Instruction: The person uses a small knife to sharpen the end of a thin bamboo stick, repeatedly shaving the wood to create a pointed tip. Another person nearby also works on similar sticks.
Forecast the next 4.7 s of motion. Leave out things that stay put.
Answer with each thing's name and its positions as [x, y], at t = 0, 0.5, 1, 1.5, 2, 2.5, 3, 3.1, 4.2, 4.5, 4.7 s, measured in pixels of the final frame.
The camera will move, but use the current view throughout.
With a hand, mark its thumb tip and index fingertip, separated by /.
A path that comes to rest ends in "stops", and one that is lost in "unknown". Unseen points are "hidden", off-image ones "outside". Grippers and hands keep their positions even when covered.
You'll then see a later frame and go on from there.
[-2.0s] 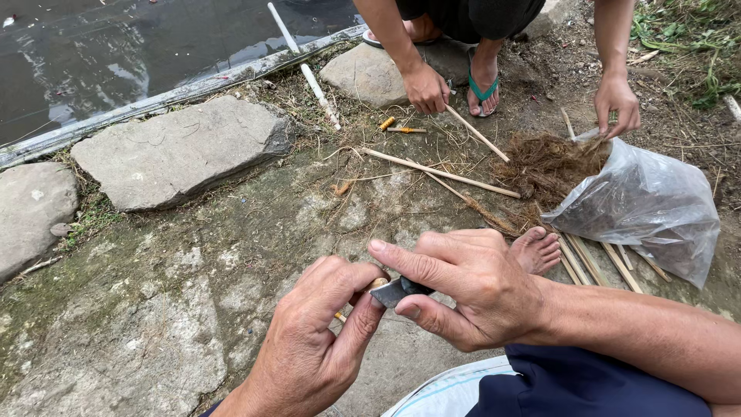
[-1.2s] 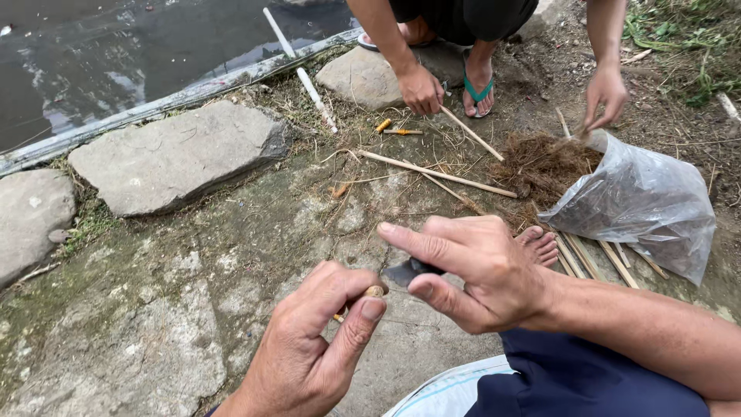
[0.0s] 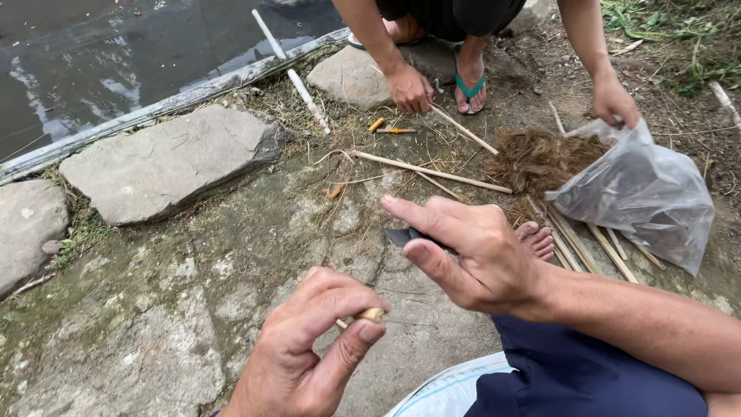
short bamboo stick: [369, 315] [363, 294] [361, 295] [375, 307] [371, 293] [368, 289] [361, 298] [365, 292] [369, 301] [377, 314] [365, 297]
small black-handled knife: [417, 237] [400, 299] [398, 300] [417, 246] [397, 299] [399, 292] [405, 285] [401, 292] [400, 302] [410, 246] [409, 291]
left hand: [381, 324]/[381, 304] [370, 308]/[371, 285] [372, 309]/[371, 289] [378, 317]/[379, 301] [370, 308]/[376, 284] [368, 305]/[375, 287] [369, 309]/[371, 292] [366, 310]/[371, 287] [372, 315]/[377, 299] [382, 324]/[387, 307] [369, 307]/[378, 298]
right hand: [408, 250]/[388, 196] [394, 331]/[370, 253] [394, 331]/[369, 254] [409, 263]/[390, 207] [395, 329]/[369, 255] [394, 321]/[369, 253] [402, 311]/[377, 244] [396, 322]/[370, 251] [399, 331]/[369, 261] [398, 264]/[377, 207] [408, 316]/[379, 250]

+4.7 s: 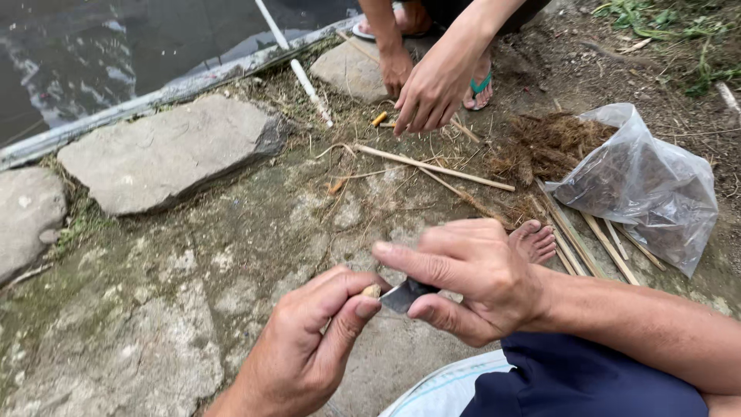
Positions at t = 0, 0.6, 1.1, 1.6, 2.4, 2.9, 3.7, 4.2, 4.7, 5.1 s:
short bamboo stick: [370, 292] [397, 310] [323, 262] [364, 274] [378, 281] [362, 267] [337, 247] [336, 234] [383, 250] [384, 253]
small black-handled knife: [417, 286] [406, 235] [426, 277] [431, 288] [407, 283] [400, 278] [420, 267] [435, 239] [440, 219] [432, 214]
left hand: [375, 301]/[383, 293] [395, 320]/[404, 318] [287, 227]/[314, 231] [345, 248]/[340, 223] [379, 295]/[386, 277] [384, 306]/[393, 290] [305, 230]/[316, 225] [313, 232]/[319, 227] [365, 278]/[378, 264] [374, 292]/[396, 289]
right hand: [415, 312]/[386, 244] [402, 253]/[382, 199] [389, 308]/[374, 252] [383, 290]/[384, 263] [406, 310]/[377, 240] [402, 296]/[374, 234] [378, 296]/[371, 256] [396, 251]/[390, 228] [403, 226]/[389, 209] [396, 216]/[383, 187]

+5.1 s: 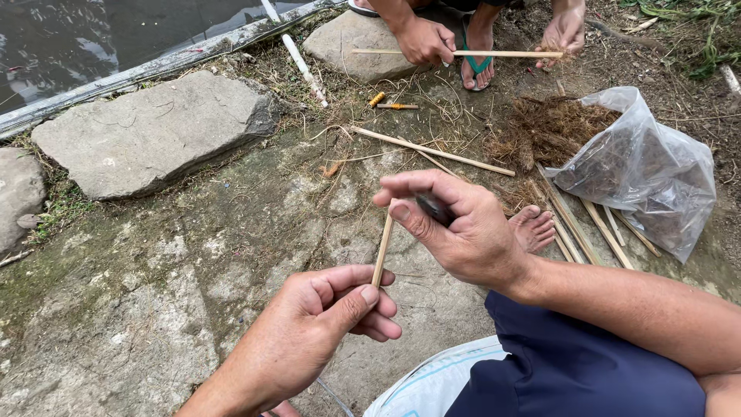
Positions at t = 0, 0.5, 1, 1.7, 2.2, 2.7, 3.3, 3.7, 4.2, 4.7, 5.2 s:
short bamboo stick: [382, 249] [352, 217] [355, 220] [361, 230] [359, 222] [381, 242] [360, 221] [381, 244] [369, 229] [382, 247] [376, 236]
small black-handled knife: [433, 208] [379, 251] [377, 242] [409, 187] [379, 249] [416, 162] [380, 246] [423, 162] [391, 237] [431, 167] [391, 252]
left hand: [373, 289]/[394, 285] [348, 261]/[374, 251] [353, 269]/[378, 266] [354, 276]/[375, 256] [360, 270]/[383, 271] [377, 286]/[397, 279] [356, 275]/[377, 276] [374, 291]/[395, 276] [362, 278]/[385, 267] [377, 294]/[398, 286] [371, 288]/[393, 292]
right hand: [395, 212]/[381, 180] [381, 274]/[366, 211] [380, 266]/[365, 211] [406, 203]/[399, 158] [382, 270]/[371, 221] [408, 175]/[402, 147] [379, 268]/[371, 222] [423, 173]/[418, 145] [387, 255]/[381, 214] [430, 176]/[425, 148] [390, 272]/[387, 232]

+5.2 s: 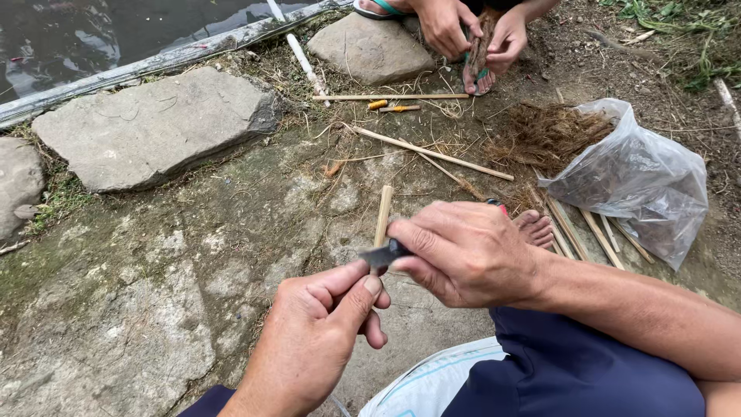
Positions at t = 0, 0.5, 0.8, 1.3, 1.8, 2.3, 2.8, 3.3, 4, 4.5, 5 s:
short bamboo stick: [381, 232] [380, 236] [380, 238] [372, 227] [384, 237] [386, 243] [384, 256] [352, 248] [334, 212] [365, 215] [364, 214]
small black-handled knife: [396, 248] [398, 232] [430, 171] [392, 237] [430, 176] [440, 156] [425, 238] [430, 243] [409, 229] [383, 247] [381, 245]
left hand: [375, 283]/[397, 288] [377, 280]/[394, 296] [376, 286]/[394, 275] [369, 279]/[386, 261] [381, 284]/[397, 269] [381, 286]/[394, 276] [375, 277]/[378, 262] [374, 260]/[376, 247] [347, 243]/[364, 248] [355, 256]/[380, 240] [355, 260]/[382, 247]
right hand: [396, 267]/[393, 227] [396, 250]/[393, 214] [429, 183]/[422, 158] [389, 257]/[388, 218] [430, 189]/[423, 163] [433, 173]/[427, 145] [411, 252]/[394, 235] [399, 262]/[387, 248] [417, 248]/[374, 204] [389, 272]/[373, 222] [382, 268]/[374, 221]

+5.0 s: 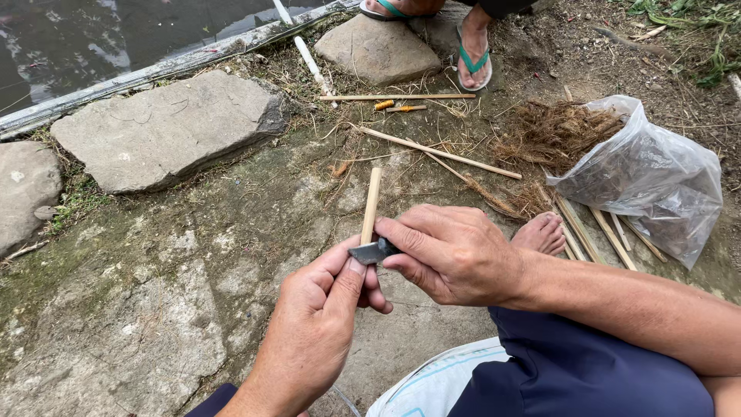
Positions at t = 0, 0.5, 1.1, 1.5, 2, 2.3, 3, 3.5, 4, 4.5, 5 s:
short bamboo stick: [369, 215] [373, 222] [361, 209] [362, 213] [369, 233] [368, 228] [368, 220] [369, 225] [369, 225] [366, 223] [379, 237]
small black-handled knife: [386, 246] [389, 251] [385, 215] [391, 195] [414, 201] [399, 228] [386, 240] [394, 210] [427, 186] [384, 242] [417, 216]
left hand: [361, 260]/[387, 248] [364, 268]/[389, 248] [357, 249]/[382, 234] [356, 250]/[379, 237] [357, 264]/[386, 260] [352, 259]/[384, 255] [361, 260]/[382, 272] [359, 261]/[382, 257] [359, 265]/[384, 262] [357, 263]/[378, 280] [369, 276]/[391, 266]
right hand: [387, 268]/[379, 222] [390, 272]/[382, 233] [386, 235]/[380, 200] [391, 210]/[389, 180] [414, 210]/[404, 185] [399, 249]/[391, 207] [382, 257]/[382, 219] [392, 229]/[390, 199] [423, 205]/[414, 182] [386, 260]/[383, 224] [414, 230]/[404, 202]

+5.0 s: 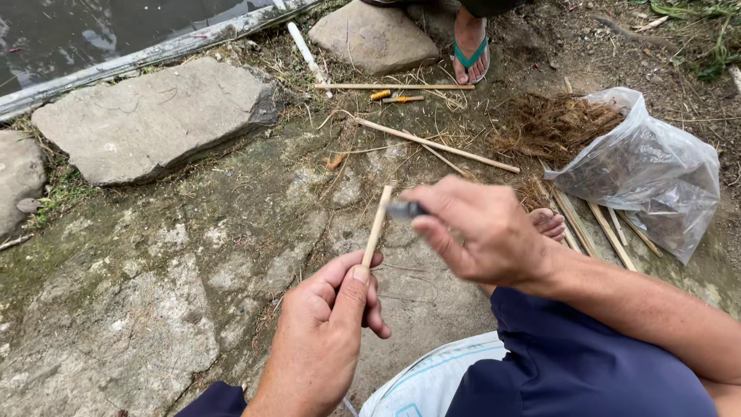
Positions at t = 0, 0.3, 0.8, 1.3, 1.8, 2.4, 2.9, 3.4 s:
short bamboo stick: [375, 231] [376, 228] [375, 229] [378, 245] [355, 240] [342, 234] [359, 228] [367, 233]
small black-handled knife: [415, 210] [391, 237] [410, 184] [433, 210] [438, 231] [428, 240] [395, 243] [389, 248]
left hand: [364, 272]/[387, 260] [366, 272]/[388, 259] [365, 268]/[388, 257] [357, 271]/[384, 271] [354, 255]/[358, 233] [345, 245]/[371, 235] [356, 255]/[370, 220] [366, 261]/[396, 250]
right hand: [411, 224]/[401, 195] [391, 257]/[386, 220] [411, 197]/[409, 178] [406, 238]/[397, 190] [403, 246]/[402, 230] [423, 267]/[392, 226] [394, 267]/[376, 206] [393, 271]/[379, 220]

